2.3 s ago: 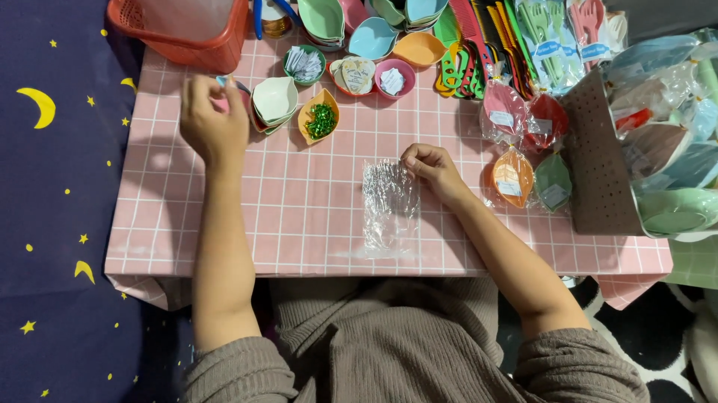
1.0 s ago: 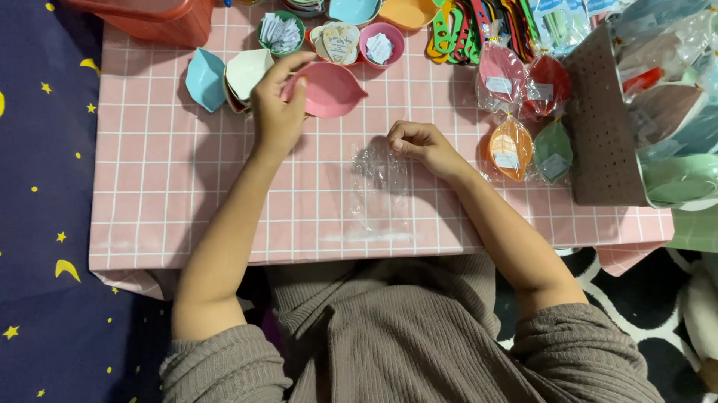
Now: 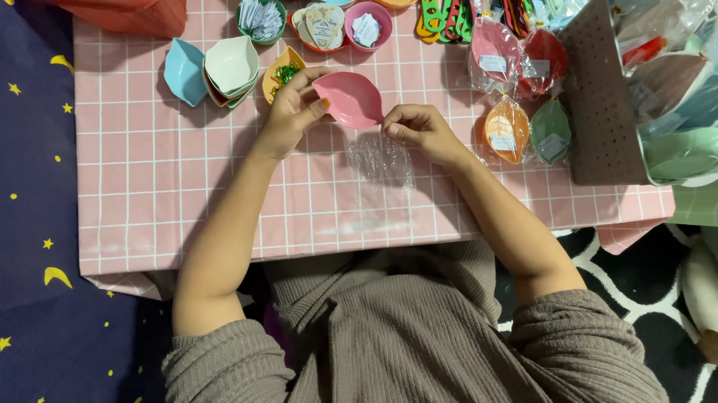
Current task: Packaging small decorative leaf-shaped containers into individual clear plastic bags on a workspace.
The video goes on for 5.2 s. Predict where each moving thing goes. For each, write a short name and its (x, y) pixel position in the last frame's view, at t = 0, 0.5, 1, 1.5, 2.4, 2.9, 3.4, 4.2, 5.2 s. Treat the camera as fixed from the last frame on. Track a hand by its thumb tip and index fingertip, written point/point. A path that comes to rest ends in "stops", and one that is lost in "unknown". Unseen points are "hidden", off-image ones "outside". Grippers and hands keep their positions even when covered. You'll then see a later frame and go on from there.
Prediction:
pink leaf-shaped dish: (349, 100) (369, 123) (369, 117) (360, 107) (360, 106) (361, 107) (360, 106) (365, 109) (364, 144)
clear plastic bag: (383, 174) (398, 170) (391, 167) (382, 158) (375, 160) (373, 160) (370, 158) (371, 152) (367, 149)
small white paper label: hidden hidden hidden hidden (360, 10) (351, 100) (355, 106) (360, 106) (365, 141)
left hand: (329, 98)/(329, 70) (354, 111)/(361, 88) (358, 111)/(359, 89) (341, 106)/(343, 84) (340, 101)/(351, 88) (339, 96)/(341, 79) (341, 100)/(343, 81) (353, 116)/(354, 88) (352, 115)/(353, 99)
right hand: (384, 129)/(382, 134) (384, 121)/(385, 120) (385, 106)/(388, 104) (375, 18)/(357, 19) (365, 8)/(357, 6) (353, 86)/(342, 80) (381, 116)/(372, 76) (378, 104)/(374, 82) (373, 99)/(374, 99)

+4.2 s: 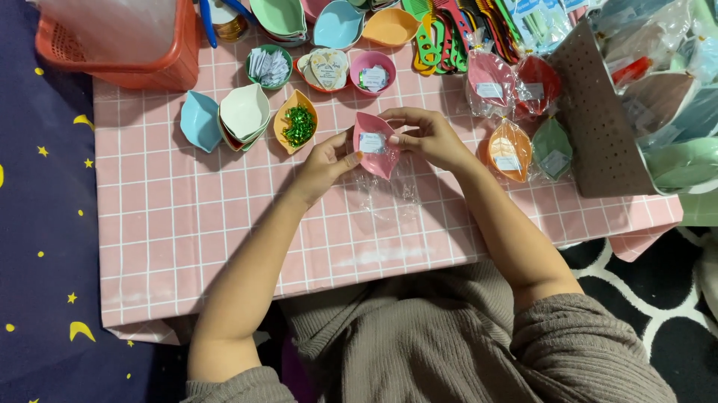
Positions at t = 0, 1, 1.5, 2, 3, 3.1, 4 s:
pink leaf-shaped dish: (376, 144) (378, 178) (378, 191) (379, 191) (365, 174) (364, 174) (376, 188)
clear plastic bag: (385, 185) (381, 182) (380, 189) (380, 189) (368, 173) (368, 173) (375, 189)
small white paper label: (371, 142) (379, 174) (378, 189) (378, 190) (365, 170) (362, 168) (376, 189)
left hand: (366, 153)/(363, 126) (364, 152)/(363, 136) (364, 148)/(359, 141) (361, 144)/(346, 135) (360, 144)/(354, 142) (361, 141)/(354, 141) (371, 152)/(370, 149)
right hand: (388, 139)/(382, 119) (384, 136)/(384, 135) (372, 154)/(376, 148) (371, 145)/(375, 144) (396, 121)/(396, 98) (394, 117)/(373, 111) (374, 137)/(365, 152)

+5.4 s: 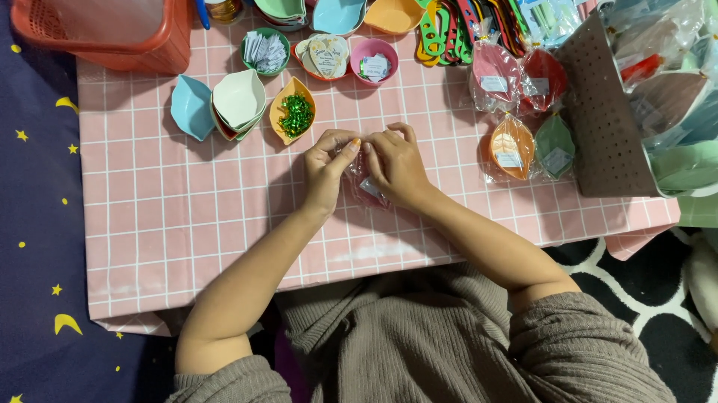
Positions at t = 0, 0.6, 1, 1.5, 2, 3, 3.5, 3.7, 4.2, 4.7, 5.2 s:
pink leaf-shaped dish: (366, 181) (370, 183) (373, 181) (370, 184) (373, 186) (384, 187) (382, 187) (378, 191) (363, 185) (363, 178) (359, 182)
clear plastic bag: (366, 184) (371, 187) (374, 185) (370, 187) (373, 188) (384, 187) (382, 187) (378, 191) (361, 186) (362, 179) (358, 184)
small white paper label: (370, 187) (374, 186) (378, 182) (370, 186) (374, 187) (386, 191) (380, 194) (375, 196) (357, 190) (355, 180) (353, 184)
left hand: (359, 140)/(360, 137) (363, 141)/(361, 139) (359, 141)/(364, 137) (358, 140)/(354, 138) (361, 143)/(355, 137) (371, 154)/(367, 127) (369, 152)/(366, 145) (370, 154)/(367, 145) (364, 140)/(358, 135) (364, 143)/(365, 139) (364, 146)/(346, 136)
right hand: (365, 145)/(362, 148) (371, 141)/(364, 144) (370, 141)/(364, 143) (365, 145)/(361, 148) (366, 141)/(361, 146) (364, 150)/(372, 169) (374, 147)/(376, 170) (371, 156)/(367, 162) (365, 148)/(363, 143) (364, 137)/(364, 131) (367, 146)/(363, 143)

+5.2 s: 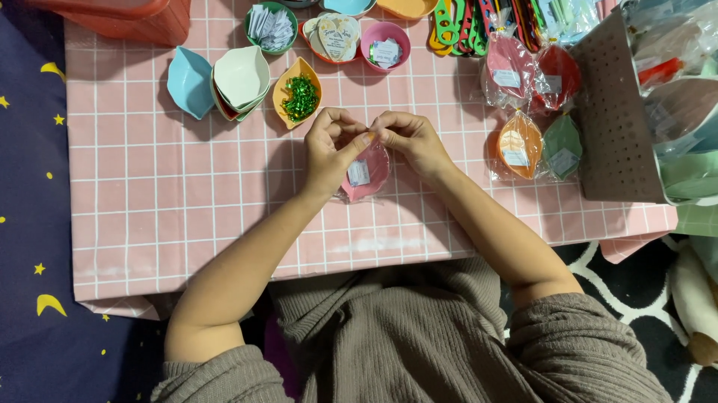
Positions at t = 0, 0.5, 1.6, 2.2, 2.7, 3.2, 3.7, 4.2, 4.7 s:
pink leaf-shaped dish: (365, 171) (380, 150) (382, 152) (381, 153) stops
clear plastic bag: (363, 172) (377, 152) (380, 152) (379, 153) stops
small white paper label: (358, 172) (372, 156) (379, 159) (378, 160) (378, 162) stops
left hand: (372, 133)/(353, 122) (271, 92)/(282, 92) (275, 97)/(274, 100) (280, 85)/(284, 79) (301, 91)/(309, 91) (294, 93)/(300, 85) (297, 89)/(292, 75) (299, 88)/(299, 79) (294, 89)/(300, 81)
right hand: (375, 134)/(371, 131) (397, 114)/(394, 113) (390, 110)/(387, 109) (389, 111)/(387, 109) (390, 114)/(388, 112) (388, 114)/(386, 111) stops

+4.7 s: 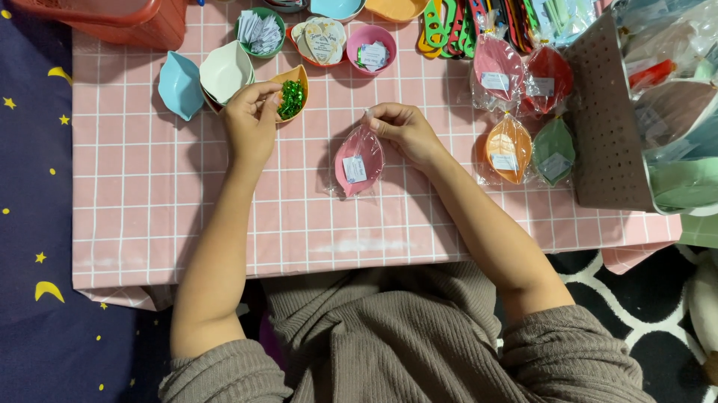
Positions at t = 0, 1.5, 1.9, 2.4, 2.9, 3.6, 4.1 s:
pink leaf-shaped dish: (358, 161) (356, 176) (350, 180) (343, 186) (352, 166) (351, 168) (351, 174)
clear plastic bag: (357, 161) (355, 176) (349, 180) (343, 186) (352, 167) (351, 169) (351, 176)
small white paper label: (353, 169) (352, 183) (348, 186) (339, 190) (347, 170) (346, 171) (346, 179)
small twist tie: (276, 95) (344, 124) (344, 138) (345, 134) (353, 131) (352, 133) (354, 143)
left hand: (275, 93)/(280, 86) (339, 125)/(340, 117) (341, 135)/(350, 127) (342, 130)/(341, 123) (348, 133)/(341, 123) (346, 133)/(336, 118) (358, 144)/(351, 129)
right hand: (363, 122)/(362, 118) (359, 139)/(357, 136) (348, 145)/(346, 138) (344, 151)/(344, 143) (354, 133)/(354, 128) (356, 134)/(356, 133) (353, 140)/(350, 133)

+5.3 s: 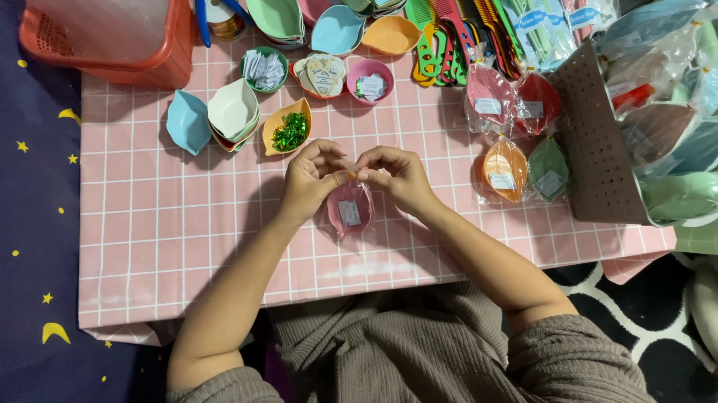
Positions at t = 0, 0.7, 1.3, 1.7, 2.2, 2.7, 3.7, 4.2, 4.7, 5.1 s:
pink leaf-shaped dish: (349, 208) (349, 206) (356, 216) (353, 220) (354, 211) (345, 212) (365, 195) (345, 205) (332, 189) (330, 189)
clear plastic bag: (349, 208) (349, 206) (356, 216) (353, 220) (354, 211) (345, 212) (364, 196) (345, 207) (332, 192) (331, 194)
small white paper label: (349, 213) (347, 209) (357, 223) (353, 226) (352, 216) (343, 218) (364, 203) (339, 210) hidden hidden
small twist tie: (353, 174) (354, 170) (355, 175) (356, 180) (349, 173) (348, 170) (350, 164) (336, 164) (334, 160) (329, 156)
left hand: (354, 172)/(345, 151) (359, 171)/(357, 161) (357, 176)/(351, 155) (358, 178)/(359, 168) (352, 174)/(345, 169) (347, 170)/(338, 163) (348, 164)/(344, 159) (333, 161)/(328, 155) (334, 158)/(331, 150) (327, 153)/(317, 143)
right hand: (351, 177)/(354, 167) (354, 169)/(355, 165) (351, 172)/(353, 166) (351, 175)/(356, 164) (349, 173)/(353, 165) (355, 178)/(355, 166) (358, 168)/(363, 145) (348, 188)/(338, 170) (334, 202)/(328, 195) (337, 195)/(327, 192)

